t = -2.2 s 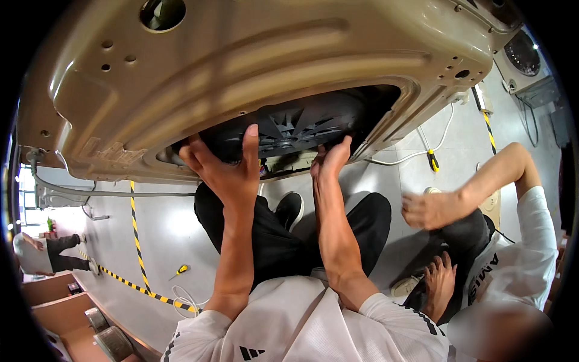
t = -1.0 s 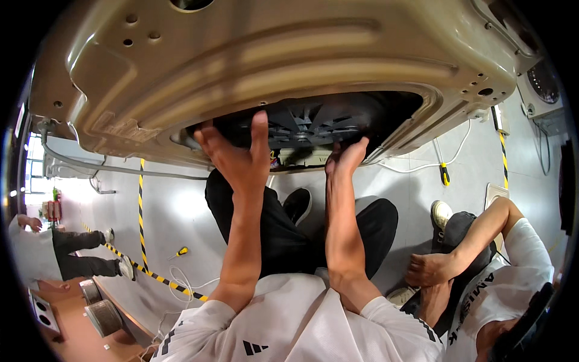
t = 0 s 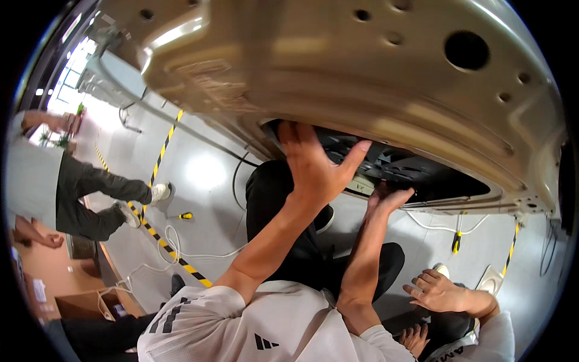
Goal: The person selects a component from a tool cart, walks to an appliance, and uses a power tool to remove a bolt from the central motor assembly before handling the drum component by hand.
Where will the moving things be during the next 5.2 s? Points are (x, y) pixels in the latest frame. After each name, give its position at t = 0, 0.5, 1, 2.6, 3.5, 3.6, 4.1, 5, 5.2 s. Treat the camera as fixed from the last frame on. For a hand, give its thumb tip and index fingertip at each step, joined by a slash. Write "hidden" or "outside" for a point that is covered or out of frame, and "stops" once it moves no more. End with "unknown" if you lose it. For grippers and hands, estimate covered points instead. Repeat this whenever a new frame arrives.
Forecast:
left hand: (359, 145)/(314, 103) (368, 137)/(317, 106) (372, 153)/(316, 113) (351, 143)/(303, 105) (354, 130)/(305, 100) (353, 130)/(305, 100) (347, 123)/(300, 100) (303, 107)/(292, 98) (304, 109)/(291, 101)

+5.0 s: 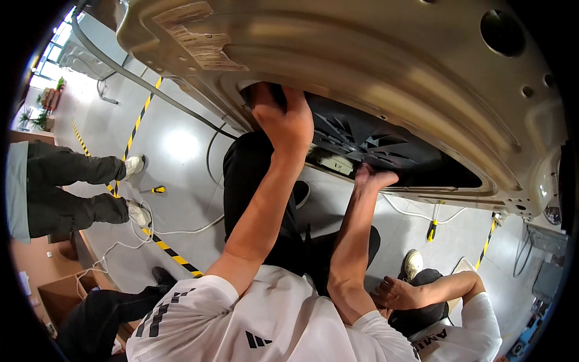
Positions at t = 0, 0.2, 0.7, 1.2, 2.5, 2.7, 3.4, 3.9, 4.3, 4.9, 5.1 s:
black ribbed washer drum assembly: (359, 145) (357, 148) (357, 151) (361, 150) (362, 131) (360, 125) (366, 133) (368, 130) (360, 149) stops
left hand: (288, 77)/(277, 68) (289, 80)/(276, 71) (288, 82)/(275, 71) (305, 92)/(284, 75) (334, 90)/(293, 68) (318, 81)/(284, 69) (318, 92)/(298, 85) (328, 104)/(285, 78) (326, 140)/(298, 102) (117, 222)/(117, 209) (138, 225)/(130, 213)
right hand: (400, 160)/(396, 146) (400, 161)/(398, 146) (403, 160)/(401, 145) (402, 167)/(405, 148) (400, 174)/(402, 159) (393, 157)/(395, 144) (350, 172)/(335, 160) (332, 153)/(317, 140) (346, 170)/(335, 159) (272, 205)/(268, 201) (265, 210)/(261, 205)

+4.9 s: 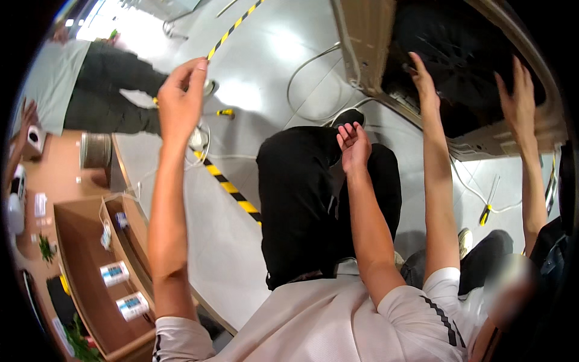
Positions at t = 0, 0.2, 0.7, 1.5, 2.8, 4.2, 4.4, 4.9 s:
left hand: (209, 61)/(209, 59) (228, 79)/(220, 71) (249, 97)/(248, 91) (166, 266)/(171, 263) (138, 237)/(144, 239) (150, 256)/(152, 259) (146, 245)/(148, 249) (143, 248)/(147, 251)
right hand: (359, 125)/(354, 122) (351, 130)/(345, 127) (336, 137)/(330, 134) (287, 325)/(283, 318) outside outside outside outside

